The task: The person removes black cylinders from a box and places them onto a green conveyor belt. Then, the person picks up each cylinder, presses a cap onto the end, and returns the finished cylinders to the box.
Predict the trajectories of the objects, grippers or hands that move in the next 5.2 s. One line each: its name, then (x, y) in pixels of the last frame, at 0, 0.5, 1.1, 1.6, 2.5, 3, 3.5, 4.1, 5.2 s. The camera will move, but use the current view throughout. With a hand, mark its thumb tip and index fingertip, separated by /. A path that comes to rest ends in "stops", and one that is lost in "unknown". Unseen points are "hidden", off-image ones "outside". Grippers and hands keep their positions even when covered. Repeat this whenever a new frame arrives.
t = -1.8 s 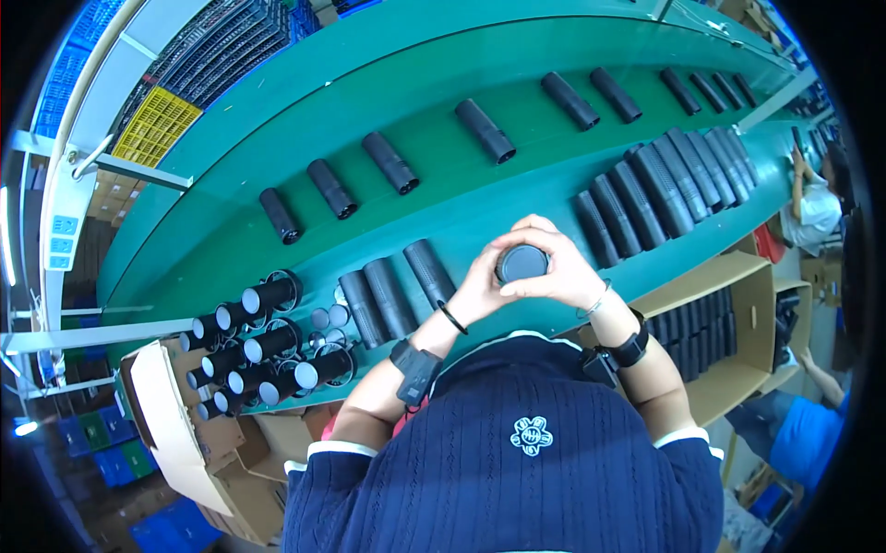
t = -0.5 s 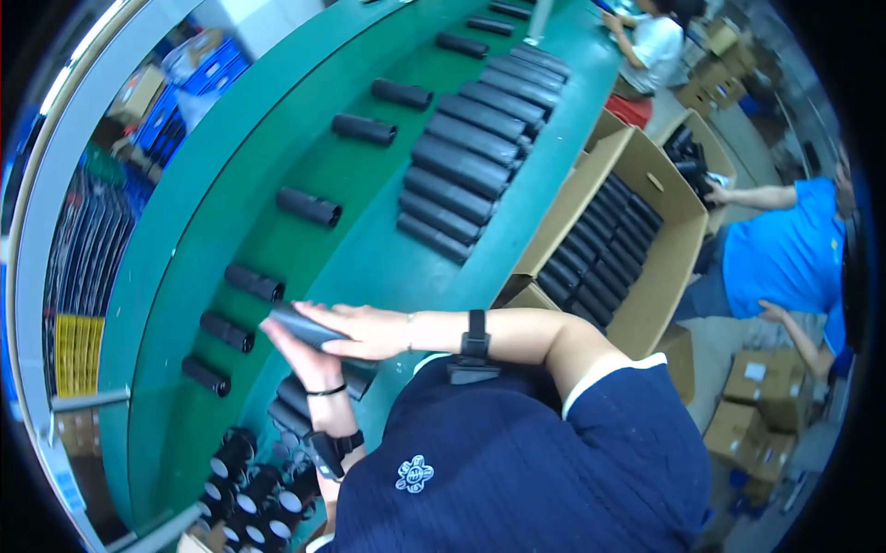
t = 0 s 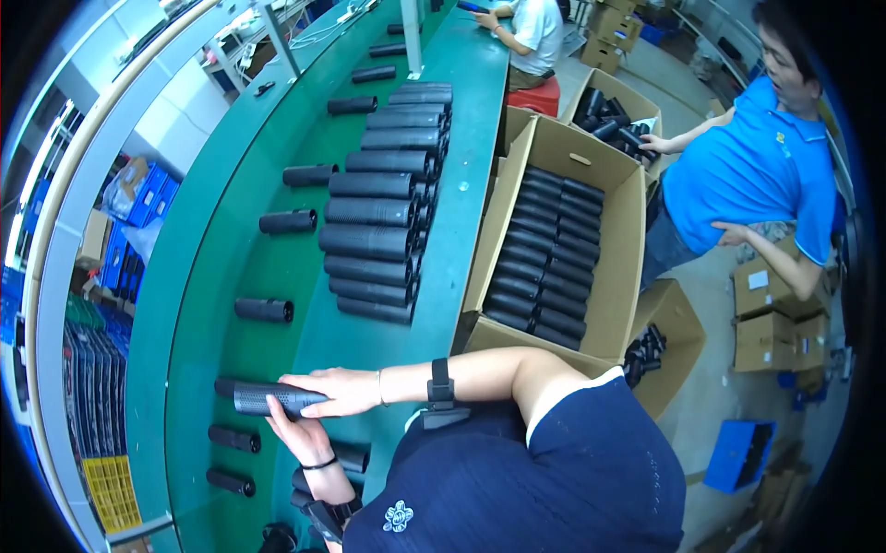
black cylinder: (281, 401) (411, 282) (412, 269) (422, 345) (215, 517) (220, 513) (238, 522) stops
black cylinder: (346, 456) (346, 456) (346, 456) (346, 456) (346, 456) (346, 456) (333, 460) (370, 425) (439, 374)
left hand: (271, 399)/(277, 384) (306, 358)/(301, 354) (307, 360)/(327, 354) (300, 385)/(320, 373) (234, 498)/(231, 508) (227, 490)/(213, 503) (311, 441)/(286, 433) (342, 403)/(347, 394) (410, 394)/(381, 350)
right hand: (310, 413)/(284, 381) (340, 368)/(324, 345) (421, 308)/(414, 301) (362, 383)/(339, 353) (468, 395)/(469, 389) (519, 409)/(516, 397) (522, 401)/(520, 391) (425, 440)/(384, 394) (460, 376)/(447, 336)

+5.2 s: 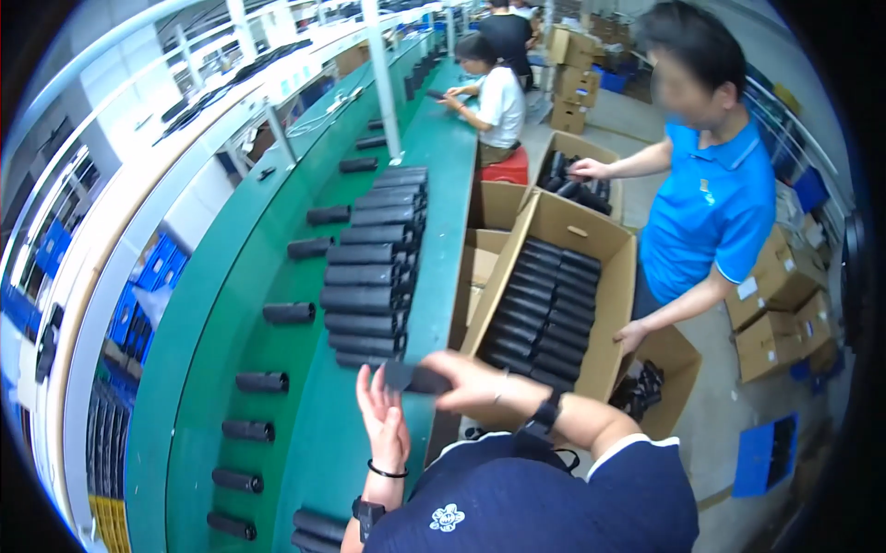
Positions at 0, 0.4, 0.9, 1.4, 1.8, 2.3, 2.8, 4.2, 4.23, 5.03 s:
black cylinder: (415, 379) (410, 405) (441, 427) (402, 415) (389, 418) (309, 458) (199, 528) (222, 513) stops
black cylinder: (320, 524) (320, 524) (320, 524) (320, 524) (320, 524) (320, 524) (320, 524) (344, 506) (344, 503) (352, 452)
left hand: (395, 402)/(371, 373) (349, 390)/(374, 394) (395, 415)/(392, 409) (375, 406)/(366, 392) (370, 416)/(361, 394) (422, 444)/(380, 416) (244, 503)/(235, 516) (337, 478)/(320, 479) (339, 477)/(322, 475) (390, 450)/(360, 433)
right hand: (440, 396)/(426, 363) (419, 419)/(399, 388) (418, 463)/(382, 433) (409, 456)/(384, 403) (407, 458)/(385, 423) (401, 454)/(375, 416) (425, 431)/(412, 428) (369, 463)/(361, 456) (366, 462)/(359, 455) (366, 430)/(366, 435)

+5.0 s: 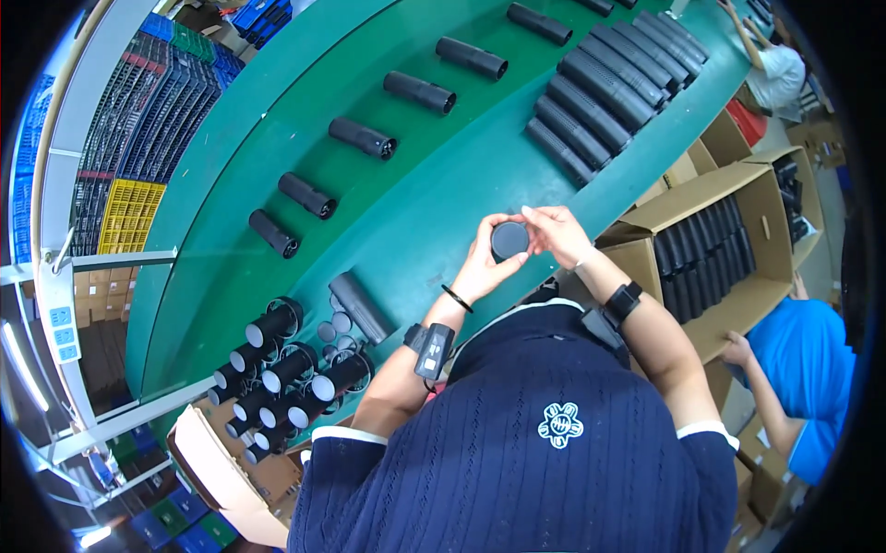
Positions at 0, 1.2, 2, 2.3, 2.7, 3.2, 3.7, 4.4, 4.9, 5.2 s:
black cylinder: (509, 241) (539, 247) (564, 252) (585, 246) (598, 246) (626, 250) (630, 249) (622, 253) (649, 261) (675, 278)
left hand: (527, 261)/(509, 218) (555, 268)/(542, 222) (544, 251)/(541, 213) (563, 247)/(560, 207) (574, 248)/(569, 211) (595, 236)/(595, 203) (598, 240)/(594, 203) (600, 252)/(590, 213) (626, 279)/(623, 234) (651, 300)/(658, 259)
right hand: (522, 221)/(514, 225) (570, 242)/(559, 237) unknown

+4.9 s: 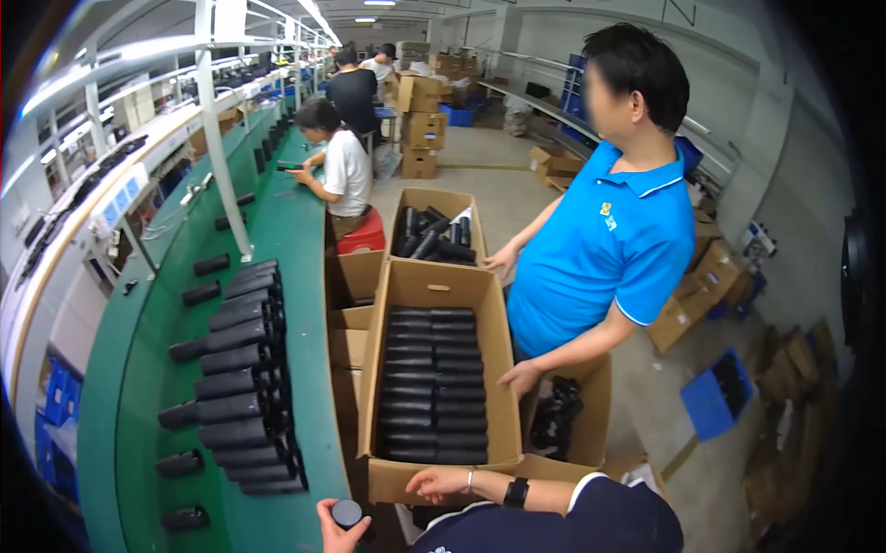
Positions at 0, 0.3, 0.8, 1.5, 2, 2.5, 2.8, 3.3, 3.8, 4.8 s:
black cylinder: (349, 517) (377, 502) (381, 483) (379, 462) (346, 509) outside outside (322, 549) stops
left hand: (372, 518)/(338, 503) (400, 506)/(372, 483) (404, 489)/(379, 468) (400, 472)/(371, 445) (369, 517)/(336, 492) (344, 552)/(308, 542) outside/(308, 545) (343, 548)/(306, 538) stops
right hand: (419, 491)/(408, 491) (437, 478)/(427, 479) (437, 476)/(427, 477) (401, 450)/(391, 447) (357, 495)/(351, 491) (332, 546)/(313, 541) (327, 552)/(319, 544) (310, 534)/(317, 534) (318, 546)/(318, 532) (325, 547)/(312, 537)

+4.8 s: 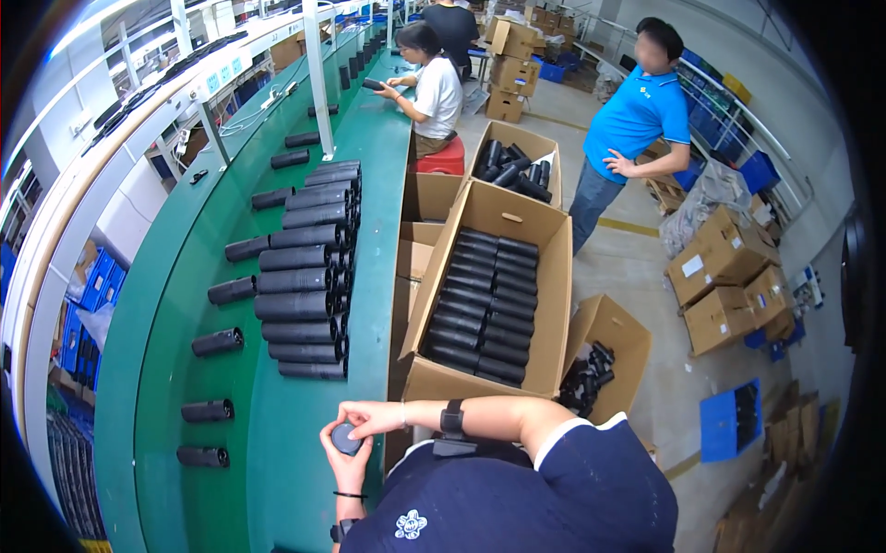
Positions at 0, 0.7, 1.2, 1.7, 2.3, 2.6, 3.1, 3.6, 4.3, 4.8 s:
black cylinder: (347, 438) (345, 437) (342, 437) (351, 435) (352, 428) (350, 426) (357, 422) (355, 419) (347, 421) (340, 449)
left hand: (368, 438)/(337, 424) (367, 439)/(340, 425) (362, 434)/(342, 425) (368, 432)/(349, 425) (370, 421)/(348, 409) (370, 426)/(346, 410) (374, 422)/(353, 406) (366, 419)/(347, 398) (373, 427)/(335, 406) (365, 445)/(329, 434)
right hand: (349, 438)/(339, 427) (345, 437)/(346, 423) (340, 431)/(345, 422) (346, 423)/(351, 421) (350, 420)/(350, 415) (348, 421)/(353, 413) (353, 412)/(357, 409) (350, 409)/(345, 406) (362, 416)/(341, 409) (359, 449)/(333, 434)

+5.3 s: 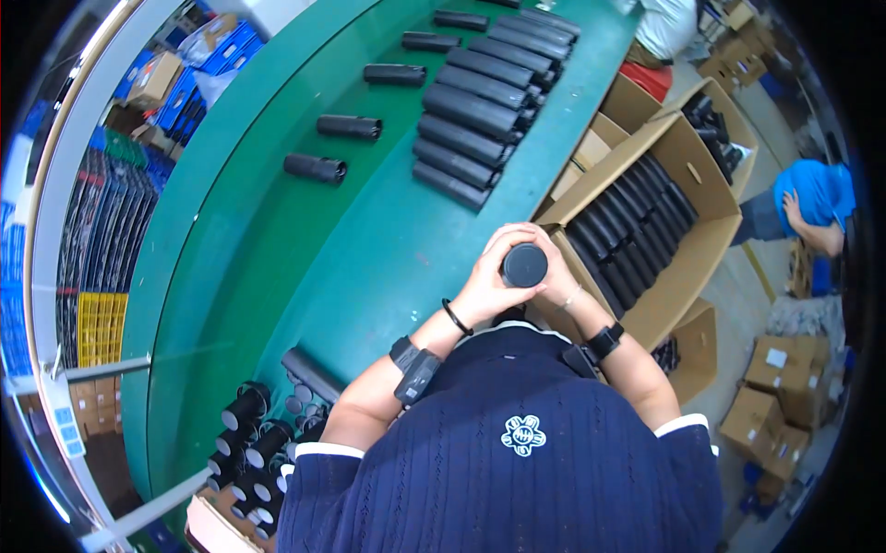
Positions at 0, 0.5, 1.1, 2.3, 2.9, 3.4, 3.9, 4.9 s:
black cylinder: (523, 265) (675, 227) (704, 237) (701, 228) (691, 231) (697, 233) (705, 232) (690, 223)
left hand: (538, 282)/(528, 236) (621, 255)/(629, 238) (705, 250)/(726, 234) (697, 251)/(717, 227) (692, 255)/(707, 232) (697, 259)/(717, 232) (699, 254)/(720, 229) (675, 249)/(677, 238)
right hand: (514, 270)/(515, 230) (659, 233)/(682, 222) (692, 234)/(701, 234) (689, 227)/(698, 232) (683, 233)/(689, 236) (678, 234)/(696, 233) (685, 233)/(700, 232) (675, 221)/(681, 231)

